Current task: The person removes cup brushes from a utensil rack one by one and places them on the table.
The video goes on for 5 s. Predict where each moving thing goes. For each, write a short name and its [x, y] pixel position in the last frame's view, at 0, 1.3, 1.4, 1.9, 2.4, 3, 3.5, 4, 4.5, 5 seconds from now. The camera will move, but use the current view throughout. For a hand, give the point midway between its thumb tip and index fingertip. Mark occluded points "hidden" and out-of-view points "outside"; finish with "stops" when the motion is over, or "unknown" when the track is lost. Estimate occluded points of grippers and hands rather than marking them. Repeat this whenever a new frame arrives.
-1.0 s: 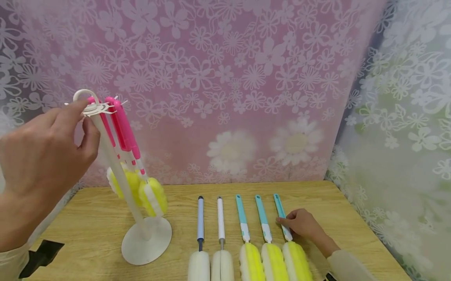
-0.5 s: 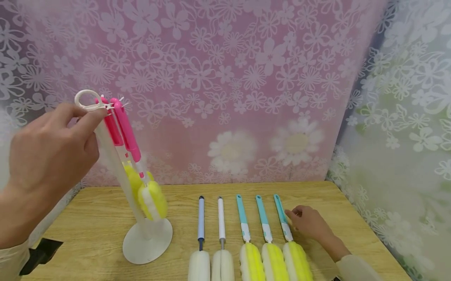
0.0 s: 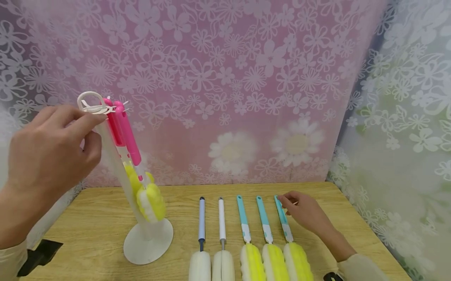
pink-handled yellow sponge brush: [137, 168] [132, 168] [131, 166] [161, 156] [243, 150] [323, 200] [315, 232] [305, 234] stops
right hand: [282, 198] [133, 157] [135, 156] [168, 146] [249, 140] [323, 179] [312, 211] [301, 222] [309, 218] [304, 196]

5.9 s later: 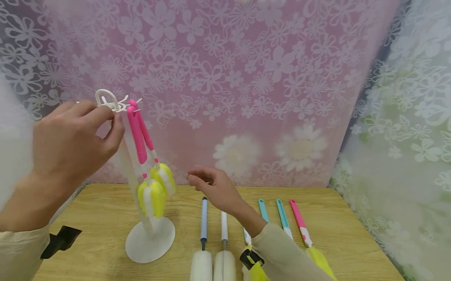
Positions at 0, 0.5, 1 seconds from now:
right hand: [194, 176] [149, 157] [143, 158]

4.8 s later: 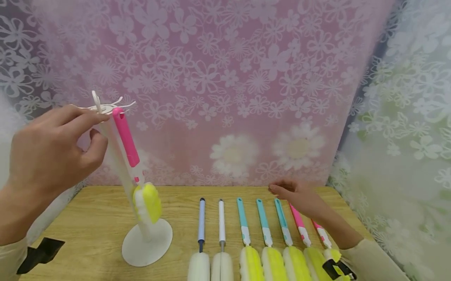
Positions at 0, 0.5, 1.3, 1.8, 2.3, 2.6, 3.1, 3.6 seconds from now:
pink-handled yellow sponge brush: [135, 167] [135, 167] [128, 156] [158, 152] [172, 204] [174, 224] [176, 235] hidden
right hand: [273, 186] [177, 165] [143, 152] [171, 143] [180, 183] [181, 202] [184, 218] unknown

